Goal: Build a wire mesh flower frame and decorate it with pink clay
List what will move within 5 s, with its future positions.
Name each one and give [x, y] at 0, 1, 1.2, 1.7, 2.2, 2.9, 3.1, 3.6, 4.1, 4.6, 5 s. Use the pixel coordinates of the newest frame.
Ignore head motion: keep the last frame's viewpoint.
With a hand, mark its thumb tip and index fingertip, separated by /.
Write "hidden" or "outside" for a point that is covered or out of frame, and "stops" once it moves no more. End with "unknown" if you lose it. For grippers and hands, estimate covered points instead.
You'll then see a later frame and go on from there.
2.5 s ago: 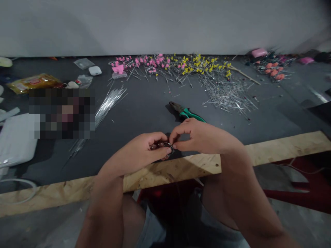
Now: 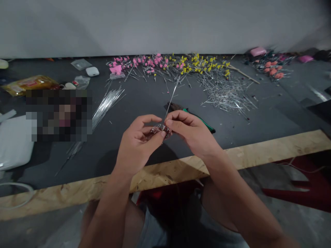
silver wire mesh frame with long wire tail: [160, 131] [165, 136] [165, 138] [166, 143] [165, 143] [159, 140] [163, 144] [169, 146] [160, 142] [168, 137] [166, 140]
left hand: [166, 133]/[161, 121] [162, 134]/[160, 128] [164, 135]/[160, 129] [166, 137]/[164, 132] [168, 137]/[166, 134] [163, 133]/[158, 125] [167, 138]/[166, 131] [171, 143]/[169, 140] [164, 132]/[163, 130] [171, 135]/[169, 130] [167, 136]/[170, 134]
right hand: [167, 122]/[167, 125] [169, 124]/[169, 121] [169, 125]/[169, 118] [168, 127]/[168, 128] [164, 128]/[170, 132] [166, 124]/[161, 121] [167, 126]/[164, 126] [166, 132]/[167, 130] [170, 135]/[164, 126] [165, 126]/[162, 129] [163, 128]/[162, 130]

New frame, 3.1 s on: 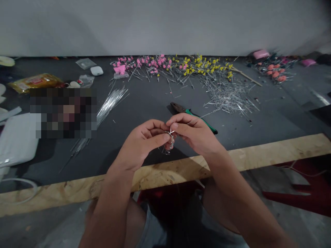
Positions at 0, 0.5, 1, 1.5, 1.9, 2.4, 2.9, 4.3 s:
silver wire mesh frame with long wire tail: [168, 143] [173, 146] [164, 141] [171, 137] [169, 140] [166, 129] [173, 130] [181, 137]
left hand: [171, 138]/[170, 131] [175, 143]/[173, 140] [168, 132]/[167, 130] [175, 135]/[172, 129] [170, 136]/[173, 134] [167, 122]/[169, 121] [169, 124]/[161, 113] [169, 128]/[168, 120]
right hand: [171, 125]/[169, 125] [170, 131]/[171, 130] [175, 135]/[169, 126] [169, 126]/[165, 129] [166, 128]/[165, 130] [166, 130]/[167, 120] [172, 129]/[173, 126] [174, 131]/[176, 135]

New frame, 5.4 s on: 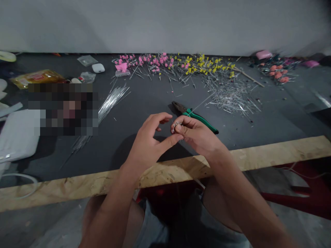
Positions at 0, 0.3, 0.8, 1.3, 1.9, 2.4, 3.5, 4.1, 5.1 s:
silver wire mesh frame with long wire tail: [177, 129] [182, 139] [182, 145] [175, 128] [171, 135] [170, 137] [167, 135] [169, 134] [171, 136]
left hand: [180, 137]/[173, 120] [168, 130]/[172, 115] [178, 142]/[184, 138] [169, 123]/[169, 122] [179, 133]/[179, 133] [179, 133]/[179, 135] [174, 139]/[178, 140] [170, 136]/[176, 138] [178, 137]/[180, 138]
right hand: [175, 127]/[175, 129] [180, 134]/[179, 139] [178, 141]/[178, 144] [181, 116]/[170, 121] [177, 126]/[175, 124] [178, 129]/[175, 130] [174, 137]/[181, 138] [174, 135]/[180, 136] [177, 139]/[178, 132]

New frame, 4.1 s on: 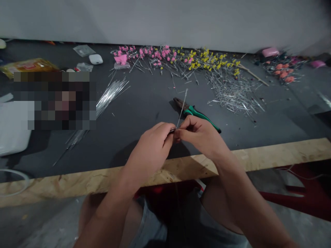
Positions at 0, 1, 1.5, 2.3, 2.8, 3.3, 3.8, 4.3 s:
left hand: [171, 134]/[177, 136] [180, 135]/[182, 136] [175, 133]/[180, 135] [172, 134]/[174, 133] [175, 134]/[175, 133] [174, 134]/[176, 132] [180, 135]/[179, 133] [177, 132]/[175, 131]
right hand: [175, 133]/[181, 134] [179, 137]/[181, 130] [181, 139]/[184, 129] [178, 137]/[178, 128] [178, 135]/[181, 129] [176, 135]/[181, 127] [178, 132]/[181, 128] [177, 130]/[175, 125]

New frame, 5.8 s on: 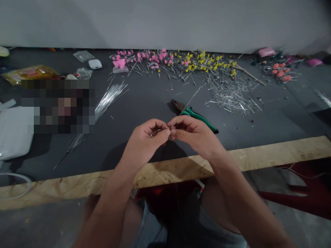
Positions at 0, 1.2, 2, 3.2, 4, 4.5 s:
silver wire mesh frame with long wire tail: [161, 134] [171, 133] [167, 132] [167, 129] [161, 128] [153, 124]
left hand: [169, 130]/[169, 132] [177, 134]/[176, 133] [172, 133]/[172, 130] [170, 131]/[173, 129] [165, 125]/[163, 123] [158, 122]/[154, 120]
right hand: [170, 132]/[169, 127] [177, 134]/[178, 127] [174, 132]/[175, 125] [175, 128]/[173, 130] [201, 118]/[203, 114] [190, 123]/[190, 117]

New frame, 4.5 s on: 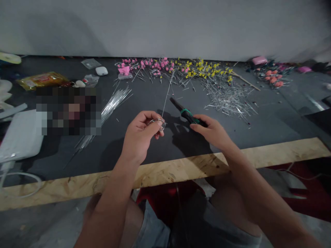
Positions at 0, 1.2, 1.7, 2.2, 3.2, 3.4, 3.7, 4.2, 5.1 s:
silver wire mesh frame with long wire tail: [158, 125] [149, 142] [151, 144] [154, 143] [161, 139] [160, 136] [160, 135] [164, 134] [158, 127]
green-handled pliers: [188, 116] [190, 149] [191, 151] [191, 151] [196, 146] [193, 143] [193, 143] [199, 146] [195, 143]
left hand: [163, 123]/[159, 121] [153, 141]/[153, 139] [156, 143]/[157, 141] [159, 142]/[160, 142] [166, 142]/[166, 142] [165, 139]/[164, 139] [163, 136]/[164, 137] [165, 135]/[168, 138] [160, 129]/[163, 129]
right hand: [191, 125]/[190, 120] [208, 174]/[193, 164] [208, 171]/[198, 166] [205, 164]/[195, 162] [209, 157]/[204, 155] [207, 155]/[203, 153] [207, 156]/[202, 153] [214, 159]/[208, 156] [208, 158]/[202, 155]

